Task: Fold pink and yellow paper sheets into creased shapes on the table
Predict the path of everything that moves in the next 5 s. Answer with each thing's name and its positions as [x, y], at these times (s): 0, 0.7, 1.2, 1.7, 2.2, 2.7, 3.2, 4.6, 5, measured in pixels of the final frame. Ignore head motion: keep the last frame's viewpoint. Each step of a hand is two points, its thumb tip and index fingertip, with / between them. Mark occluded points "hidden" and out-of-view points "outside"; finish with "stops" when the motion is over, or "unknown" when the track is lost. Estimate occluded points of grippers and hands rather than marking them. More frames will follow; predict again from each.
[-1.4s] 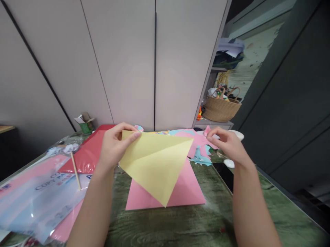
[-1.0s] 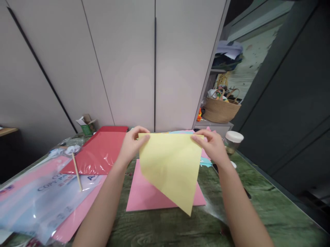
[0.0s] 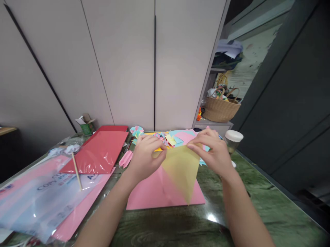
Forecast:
yellow paper sheet: [181, 169] [193, 158] [180, 183] [201, 164] [188, 162] [168, 173] [155, 180] [174, 191] [167, 189]
left hand: [164, 150]/[166, 154] [147, 136]/[148, 136] [172, 155]/[173, 159] [157, 149]/[158, 152] [157, 141]/[154, 137] [167, 150]/[165, 152] [139, 136]/[133, 138] [162, 141]/[161, 134] [153, 154]/[157, 149]
right hand: [190, 146]/[188, 147] [213, 138]/[213, 138] [182, 154]/[183, 157] [221, 137]/[223, 139] [212, 133]/[212, 134] [181, 150]/[181, 152] [198, 153]/[198, 154] unknown

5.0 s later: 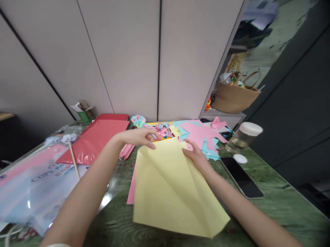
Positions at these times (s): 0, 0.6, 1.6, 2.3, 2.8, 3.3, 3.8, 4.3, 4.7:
yellow paper sheet: [173, 189] [162, 185] [163, 182] [163, 181] [163, 181] [163, 180] [163, 178] [163, 176] [163, 179]
left hand: [156, 148]/[161, 142] [173, 178]/[174, 161] [175, 171]/[174, 157] [175, 166]/[174, 155] [175, 166]/[174, 155] [175, 166]/[174, 155] [174, 165]/[173, 154] [177, 174]/[177, 159] unknown

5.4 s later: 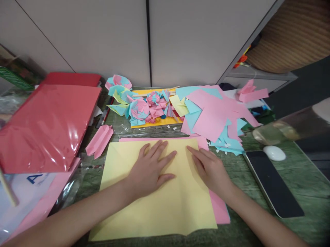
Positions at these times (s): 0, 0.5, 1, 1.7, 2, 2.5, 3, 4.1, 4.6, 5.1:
yellow paper sheet: [156, 189] [155, 189] [154, 189] [156, 180] [155, 181] [156, 180] [153, 172] [153, 172] [153, 172] [149, 171]
left hand: [175, 176]/[176, 153] [175, 174]/[176, 151] [174, 173]/[176, 151] [177, 183]/[178, 157] stops

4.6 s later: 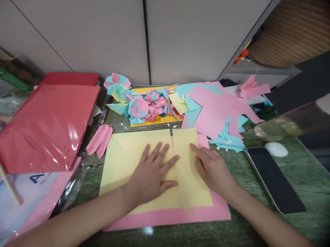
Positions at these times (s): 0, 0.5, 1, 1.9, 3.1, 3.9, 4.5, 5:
yellow paper sheet: [154, 170] [149, 169] [148, 166] [148, 166] [146, 165] [142, 168] stops
left hand: [177, 184]/[179, 157] [177, 195]/[183, 164] [177, 192]/[182, 162] [175, 195]/[181, 169] [175, 205]/[183, 176] [175, 216]/[184, 188] [176, 217]/[184, 187] [174, 222]/[185, 193]
right hand: [199, 157]/[192, 145] [199, 156]/[192, 143] [200, 158]/[193, 144] [202, 156]/[193, 145] [203, 159]/[195, 147] [204, 161]/[197, 148] stops

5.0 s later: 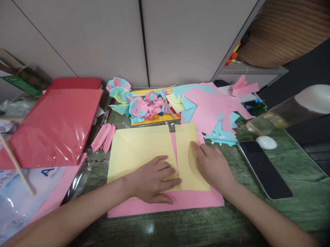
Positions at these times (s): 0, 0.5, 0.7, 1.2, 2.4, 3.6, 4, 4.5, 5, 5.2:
left hand: [172, 206]/[181, 182] [172, 206]/[182, 182] [172, 206]/[182, 182] [172, 206]/[181, 183] [172, 206]/[181, 182] [172, 209]/[182, 186] [172, 208]/[182, 186] [172, 212]/[182, 189] stops

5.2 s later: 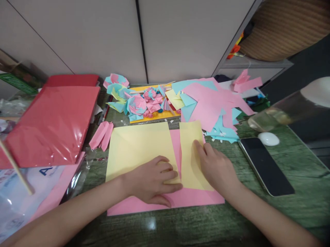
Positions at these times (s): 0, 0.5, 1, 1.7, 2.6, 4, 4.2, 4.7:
yellow paper sheet: [142, 158] [143, 158] [141, 159] [150, 173] [162, 174] [175, 163] stops
narrow yellow paper strip: [194, 156] [195, 156] [227, 107] [214, 114] stops
left hand: [172, 211]/[182, 187] [172, 210]/[183, 189] [170, 204]/[171, 191] [155, 208]/[170, 189] [189, 239]/[191, 200] [149, 197]/[165, 182] [151, 199]/[163, 186] [156, 198]/[160, 181]
right hand: [206, 154]/[198, 142] [207, 153]/[200, 142] [232, 124]/[232, 113] [214, 139]/[210, 125] [197, 171]/[188, 148] [194, 180]/[177, 167] [182, 184]/[173, 163] [179, 184]/[174, 163]

